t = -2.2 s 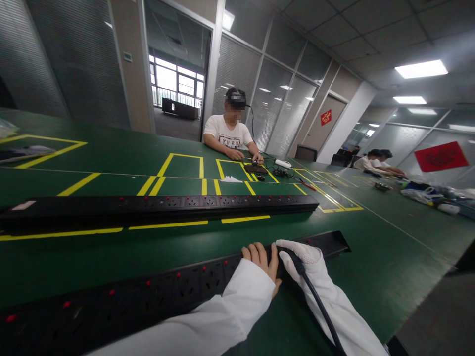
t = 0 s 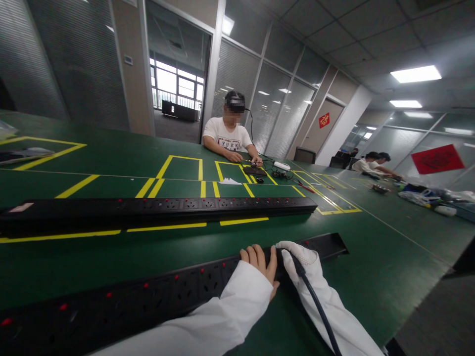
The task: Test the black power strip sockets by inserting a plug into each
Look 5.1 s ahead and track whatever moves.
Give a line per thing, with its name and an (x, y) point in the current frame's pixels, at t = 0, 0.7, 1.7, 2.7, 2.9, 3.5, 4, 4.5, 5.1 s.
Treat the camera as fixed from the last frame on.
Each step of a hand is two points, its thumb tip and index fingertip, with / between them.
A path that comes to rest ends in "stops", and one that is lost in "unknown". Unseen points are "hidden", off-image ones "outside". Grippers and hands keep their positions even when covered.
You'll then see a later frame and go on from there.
black plug with cable: (284, 255) (286, 255) (287, 254) (312, 247) (306, 248) (302, 251) (298, 252) stops
left hand: (275, 281)/(272, 247) (276, 281)/(273, 247) (275, 280)/(274, 247) (276, 281)/(274, 248) (277, 282)/(274, 247) (275, 280)/(274, 247) (276, 282)/(274, 248) (289, 275)/(282, 242) (291, 275)/(283, 240)
right hand: (285, 250)/(278, 245) (285, 251)/(280, 245) (289, 251)/(282, 245) (315, 262)/(309, 250) (303, 251)/(301, 242) (297, 246)/(294, 241) (294, 249)/(290, 243) stops

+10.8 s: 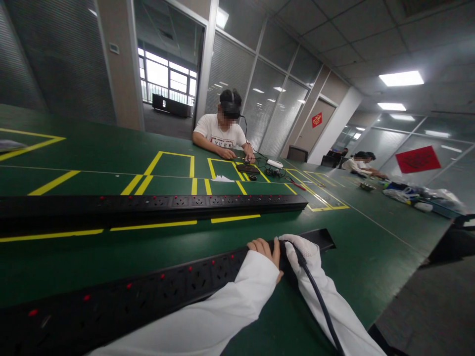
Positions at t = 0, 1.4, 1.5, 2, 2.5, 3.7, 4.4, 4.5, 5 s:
black plug with cable: (289, 247) (302, 241) (303, 241) (297, 244) stops
left hand: (279, 270)/(275, 237) (279, 270)/(275, 237) (278, 270)/(275, 237) (289, 267)/(283, 233) (289, 265)/(284, 235) (289, 265)/(285, 235) (286, 260)/(285, 235) stops

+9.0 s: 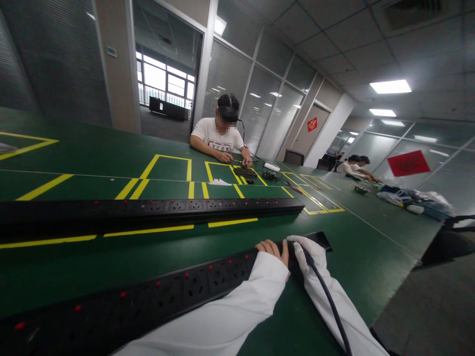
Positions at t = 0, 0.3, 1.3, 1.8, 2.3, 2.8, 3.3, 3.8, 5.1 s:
left hand: (285, 264)/(284, 239) (284, 263)/(284, 239) (284, 264)/(284, 239) (287, 268)/(284, 239) (286, 268)/(284, 239) (293, 270)/(286, 238) (298, 262)/(290, 235) (301, 261)/(291, 235) (297, 257)/(292, 235)

